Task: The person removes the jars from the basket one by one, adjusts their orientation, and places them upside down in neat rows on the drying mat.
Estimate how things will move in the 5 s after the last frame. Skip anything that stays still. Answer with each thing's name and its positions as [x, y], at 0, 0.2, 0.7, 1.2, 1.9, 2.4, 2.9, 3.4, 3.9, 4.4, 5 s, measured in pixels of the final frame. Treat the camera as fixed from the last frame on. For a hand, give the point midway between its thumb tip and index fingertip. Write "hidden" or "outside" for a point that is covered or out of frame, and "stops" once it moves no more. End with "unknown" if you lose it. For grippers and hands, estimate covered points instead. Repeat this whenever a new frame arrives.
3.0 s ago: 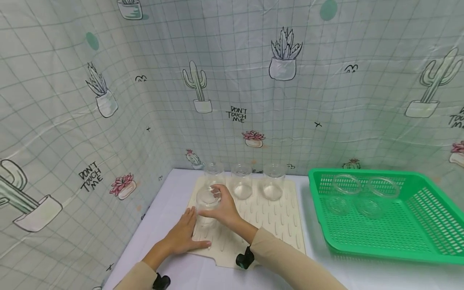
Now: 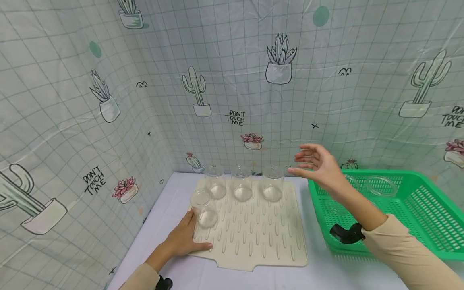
clear plastic jar: [376, 195] [376, 195] [376, 195] [376, 195] [376, 195] [376, 195] [376, 195] [375, 195] [375, 196] [382, 192] [393, 183]
right hand: [295, 158] [316, 154] [359, 153] [375, 160] [382, 168] [383, 180] [378, 188] [374, 188] [373, 188] [379, 183] [387, 173]

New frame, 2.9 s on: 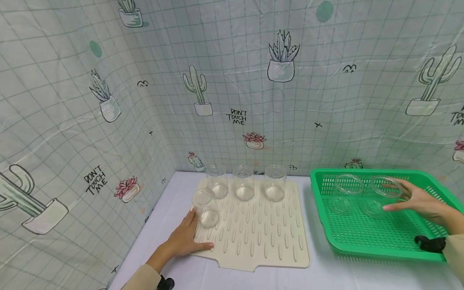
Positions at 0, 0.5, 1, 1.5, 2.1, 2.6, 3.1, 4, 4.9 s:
clear plastic jar: [379, 197] [380, 196] [380, 197] [387, 193] [399, 184] [401, 177] [394, 172] [340, 166] [295, 164]
right hand: [384, 189] [379, 188] [378, 188] [385, 183] [393, 172] [393, 165] [384, 159] [326, 156] [296, 167]

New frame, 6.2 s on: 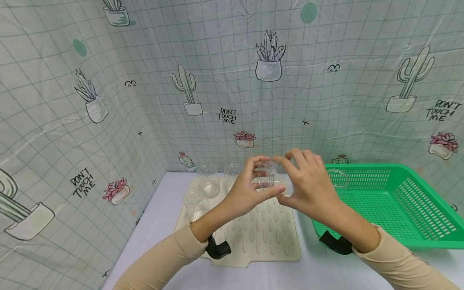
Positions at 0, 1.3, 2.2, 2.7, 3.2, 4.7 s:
clear plastic jar: [278, 173] [288, 171] [287, 174] [287, 176] [284, 178] [255, 187]
left hand: [276, 172] [271, 168] [270, 170] [267, 171] [242, 168] [190, 199]
right hand: [277, 178] [307, 162] [298, 166] [297, 167] [296, 167] [266, 178]

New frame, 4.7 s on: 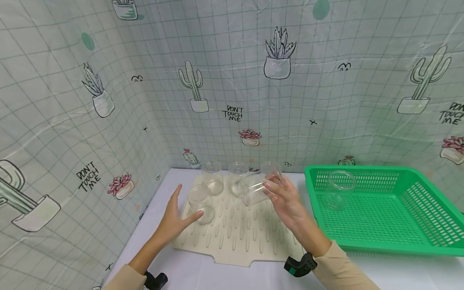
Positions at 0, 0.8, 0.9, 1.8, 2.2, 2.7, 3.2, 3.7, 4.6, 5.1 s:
clear plastic jar: [260, 187] [251, 192] [249, 192] [241, 198] [235, 201] [232, 202] stops
left hand: [194, 196] [196, 219] [197, 221] unknown
right hand: [271, 178] [261, 182] [259, 182] [242, 188] [235, 191] [231, 193] [228, 193] [228, 193] [238, 174] [263, 161]

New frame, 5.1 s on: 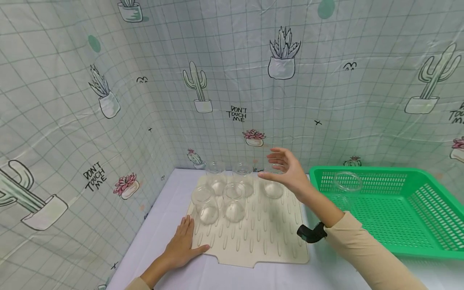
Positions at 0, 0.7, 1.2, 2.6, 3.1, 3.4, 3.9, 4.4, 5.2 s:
clear plastic jar: [344, 192] [344, 192] [344, 192] [344, 192] [344, 191] [345, 191] [345, 191] [349, 188] [363, 179]
right hand: [267, 161] [321, 149] [347, 155] [349, 183] [342, 187] [341, 188] [341, 187] [344, 182] [357, 174]

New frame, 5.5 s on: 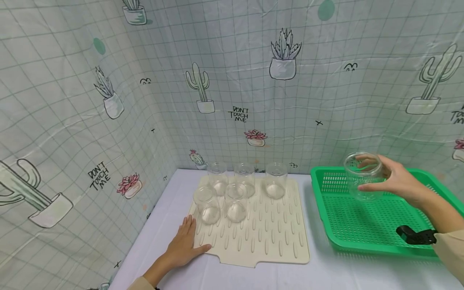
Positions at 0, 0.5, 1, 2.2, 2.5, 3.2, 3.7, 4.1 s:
clear plastic jar: [363, 176] [354, 172] [343, 168] [313, 161] [307, 161] [298, 160] [296, 164] [296, 165]
right hand: [356, 171] [346, 167] [334, 165] [310, 163] [305, 165] [298, 166] stops

